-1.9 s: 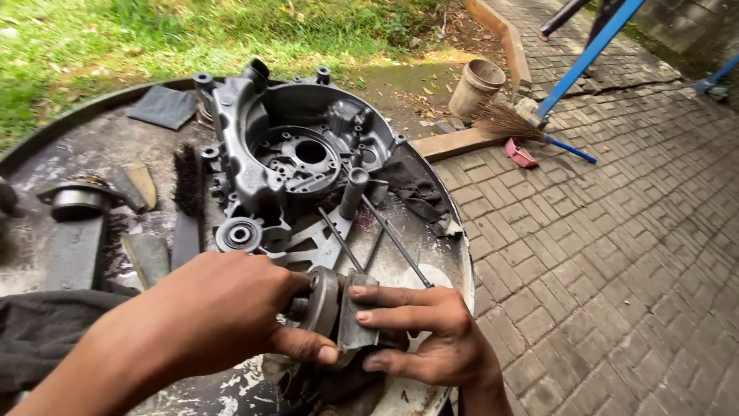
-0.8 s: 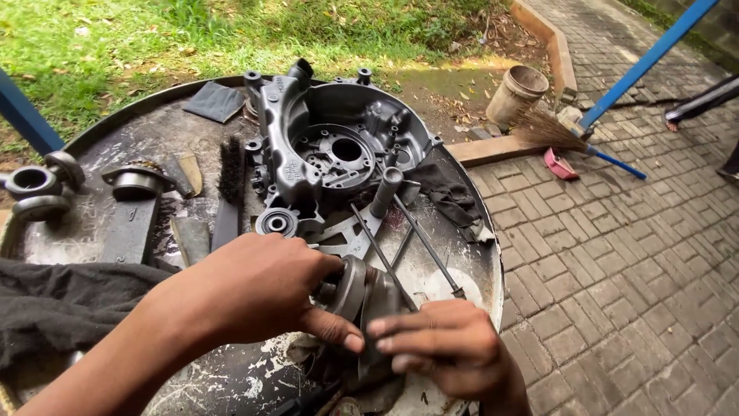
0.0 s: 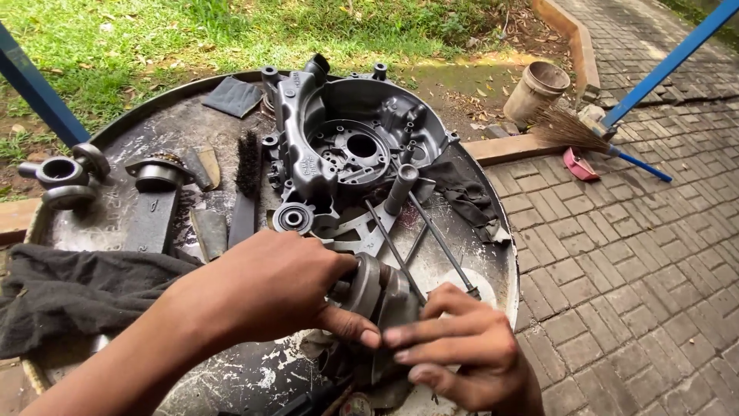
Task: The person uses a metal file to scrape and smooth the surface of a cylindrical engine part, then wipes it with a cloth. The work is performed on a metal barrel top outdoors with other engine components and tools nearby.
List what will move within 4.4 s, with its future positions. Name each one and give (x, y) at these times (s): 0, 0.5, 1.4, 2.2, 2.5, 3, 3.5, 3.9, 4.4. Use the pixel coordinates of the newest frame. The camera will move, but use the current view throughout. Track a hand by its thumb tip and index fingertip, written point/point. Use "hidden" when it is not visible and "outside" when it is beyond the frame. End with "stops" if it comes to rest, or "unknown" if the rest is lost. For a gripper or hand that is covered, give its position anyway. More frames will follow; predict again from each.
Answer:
folded gray sandpaper piece: (396, 329) (400, 315) (435, 300) (404, 306) (410, 320) (407, 308) (407, 298) (400, 322) (404, 323)
left hand: (371, 349)/(334, 289) (375, 348)/(314, 295) (377, 347)/(321, 302) (377, 350)/(320, 301) (379, 361)/(313, 301) (376, 358)/(306, 309) (373, 354)/(309, 310) (372, 356)/(303, 304) (370, 354)/(304, 302)
right hand: (413, 375)/(400, 361) (418, 354)/(407, 337) (434, 307)/(449, 274) (399, 305)/(389, 285) (396, 334)/(406, 312) (400, 322)/(406, 304) (404, 314)/(405, 298) (404, 332)/(410, 319) (406, 333)/(407, 320)

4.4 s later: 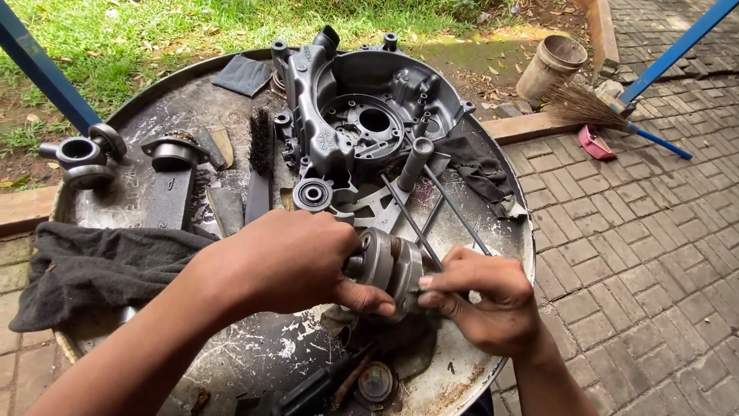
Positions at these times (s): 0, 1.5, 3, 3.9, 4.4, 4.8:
steel crankshaft: (391, 267) (364, 274) (370, 267) (366, 267) (361, 267) (356, 255)
folded gray sandpaper piece: (420, 294) (460, 262) (446, 268) (441, 262) (380, 263) (379, 272)
left hand: (387, 324)/(321, 275) (347, 345)/(339, 282) (364, 332)/(340, 303) (376, 313)/(301, 296) (365, 323)/(311, 287) (358, 323)/(314, 289)
right hand: (422, 304)/(424, 291) (464, 259)/(469, 241) (451, 265)/(452, 249) (447, 263)/(448, 247) (375, 273)/(366, 254) (375, 283)/(363, 243)

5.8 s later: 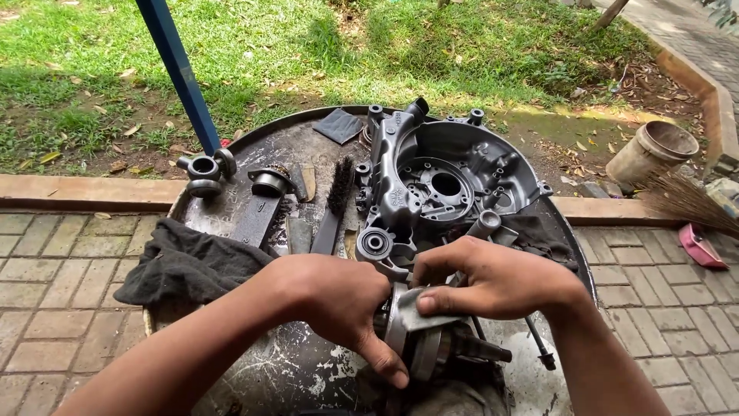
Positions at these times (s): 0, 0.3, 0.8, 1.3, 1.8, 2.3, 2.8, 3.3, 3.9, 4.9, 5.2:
folded gray sandpaper piece: (424, 309) (431, 316) (435, 315) (428, 335) (437, 342) (425, 338) (415, 359) (419, 327) (424, 307) (428, 332) (428, 312)
right hand: (419, 309)/(424, 305) (425, 314)/(418, 302) (427, 308)/(420, 307) (414, 331)/(419, 292) (426, 341)/(419, 304) (418, 327)/(420, 306) (404, 359)/(422, 301) (411, 319)/(417, 304) (413, 299)/(416, 299) (413, 325)/(415, 305) (412, 305)/(426, 305)

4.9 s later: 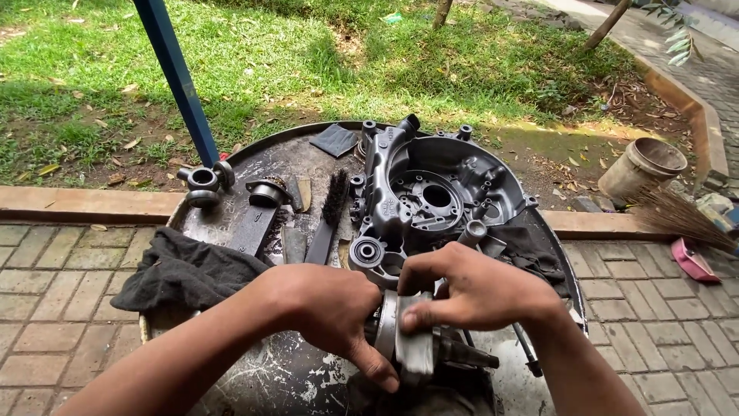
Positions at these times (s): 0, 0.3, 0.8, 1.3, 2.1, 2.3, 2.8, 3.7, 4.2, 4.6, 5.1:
folded gray sandpaper piece: (416, 335) (415, 316) (411, 347) (410, 323) (410, 370) (412, 366) (405, 341) (412, 357) (420, 373) (407, 332) (412, 387)
left hand: (393, 394)/(328, 333) (393, 393)/(332, 333) (388, 395)/(338, 341) (391, 392)/(337, 338) (388, 388)/(383, 328) (392, 391)/(359, 343) (392, 392)/(358, 344) (391, 391)/(361, 346) (391, 392)/(393, 333) (391, 393)/(366, 348) (388, 393)/(365, 346)
right hand: (401, 328)/(404, 309) (400, 308)/(414, 309) (395, 337)/(411, 312) (395, 310)/(426, 309) (396, 364)/(419, 315) (393, 365)/(419, 316) (391, 324)/(414, 316) (399, 346)/(412, 310) (404, 362)/(411, 317) (395, 315)/(413, 314) (403, 384)/(416, 313)

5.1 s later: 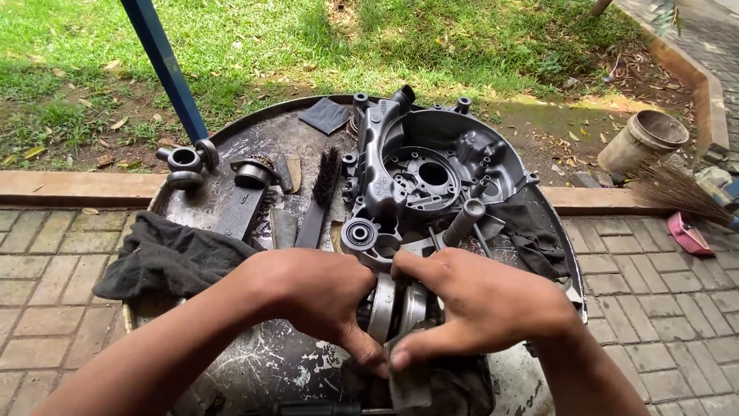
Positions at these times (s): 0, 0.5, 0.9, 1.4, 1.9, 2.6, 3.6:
folded gray sandpaper piece: (408, 371) (396, 316) (414, 361) (412, 303) (407, 322) (409, 294) (406, 295)
left hand: (383, 379)/(359, 330) (385, 381)/(348, 331) (388, 379)/(392, 316) (390, 382)/(329, 314) (388, 384)/(346, 331) (391, 382)/(329, 318) (388, 383)/(352, 329)
right hand: (398, 368)/(411, 295) (391, 302)/(411, 299) (405, 346)/(408, 307) (403, 291)/(407, 299) (400, 299)/(414, 298) (396, 280)/(413, 291) (394, 281)/(414, 292)

